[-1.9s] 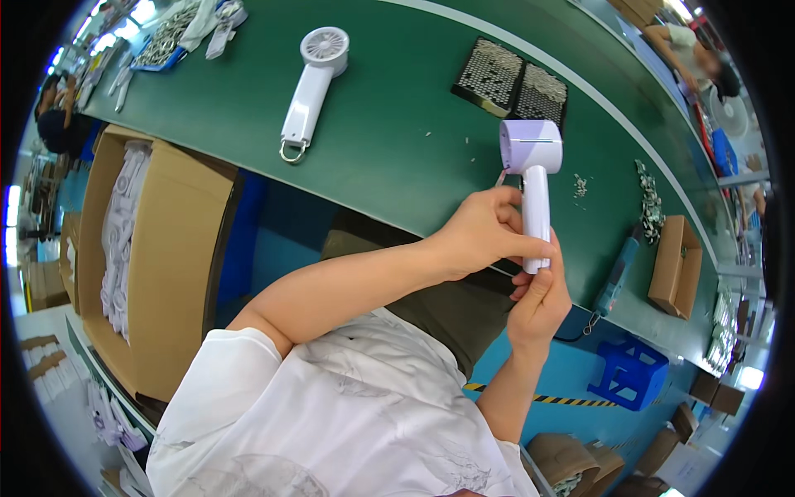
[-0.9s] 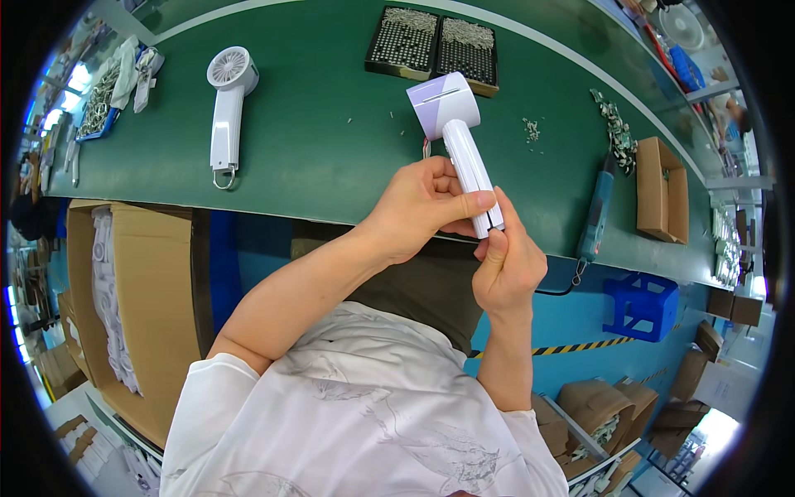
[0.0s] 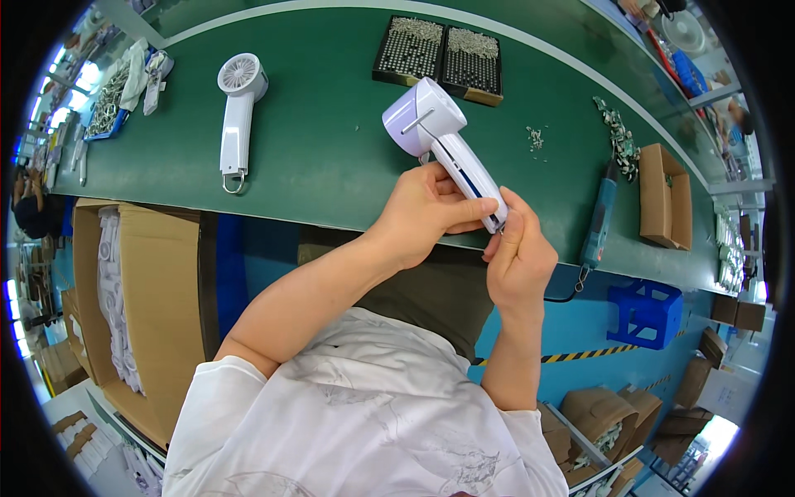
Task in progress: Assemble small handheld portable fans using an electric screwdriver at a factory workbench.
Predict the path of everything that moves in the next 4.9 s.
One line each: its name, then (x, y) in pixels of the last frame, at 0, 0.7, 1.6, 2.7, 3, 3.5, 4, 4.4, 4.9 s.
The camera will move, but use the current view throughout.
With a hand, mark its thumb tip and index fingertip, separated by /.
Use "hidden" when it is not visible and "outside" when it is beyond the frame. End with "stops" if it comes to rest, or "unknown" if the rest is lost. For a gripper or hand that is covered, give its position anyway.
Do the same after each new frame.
lilac fan body half with blades and blue battery: (442, 157) (453, 158) (465, 170) (442, 172) (438, 181) (438, 188) (448, 187) (451, 187) (458, 187)
white fan cover half with grille: (460, 150) (470, 155) (482, 166) (458, 170) (455, 178) (457, 187) (465, 185) (469, 184) (475, 181)
left hand: (491, 198)/(483, 179) (493, 207)/(491, 189) (491, 228)/(499, 209) (413, 121)/(431, 109) (405, 120)/(434, 114) (412, 124)/(433, 121) (423, 124)/(439, 126) (427, 125)/(440, 125) (437, 136)/(441, 127)
right hand: (512, 212)/(505, 194) (544, 196)/(561, 183) (468, 188)/(492, 174) (443, 194)/(466, 176) (451, 179)/(492, 143) (433, 150)/(444, 94) (444, 139)/(447, 93) (445, 142)/(449, 94) (458, 144)/(457, 93)

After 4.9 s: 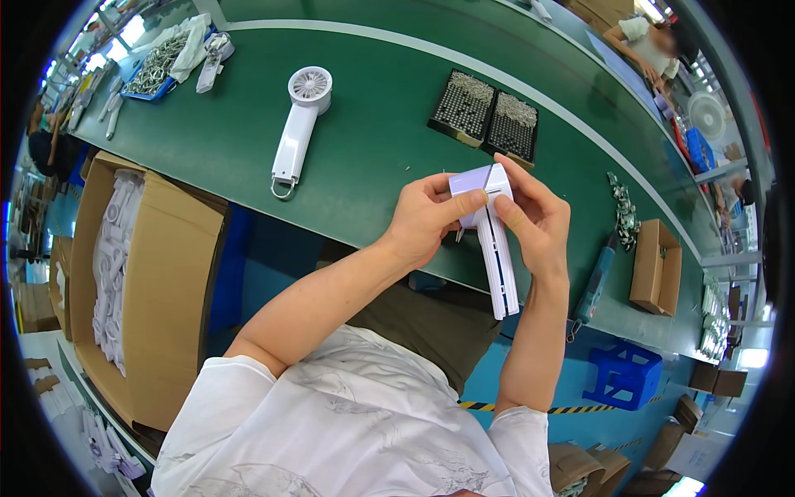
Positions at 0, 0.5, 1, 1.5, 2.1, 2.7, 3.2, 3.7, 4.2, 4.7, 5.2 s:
lilac fan body half with blades and blue battery: (486, 239) (489, 242) (484, 238) (479, 230) (473, 223) (478, 209) (476, 210) (467, 216) (478, 210) (480, 217) (479, 218)
white fan cover half with grille: (501, 236) (514, 235) (517, 231) (531, 222) (580, 222) (585, 213) (584, 220) (592, 217) (597, 227) stops
left hand: (479, 193)/(479, 184) (480, 194)/(477, 184) (473, 179)/(478, 181) (454, 160)/(473, 175) (447, 150)/(473, 173) (447, 138)/(472, 161) (452, 138)/(472, 161) (431, 140)/(473, 155) (442, 144)/(475, 149) (449, 160)/(479, 139) (449, 164)/(482, 137)
right hand: (493, 202)/(499, 158) (509, 198)/(514, 157) (512, 191)/(519, 151) (538, 173)/(530, 145) (592, 176)/(584, 161) (580, 182)/(602, 169) (576, 192)/(607, 167) (576, 197)/(609, 186) (465, 253)/(493, 231) (467, 253)/(507, 227) (466, 251)/(507, 227)

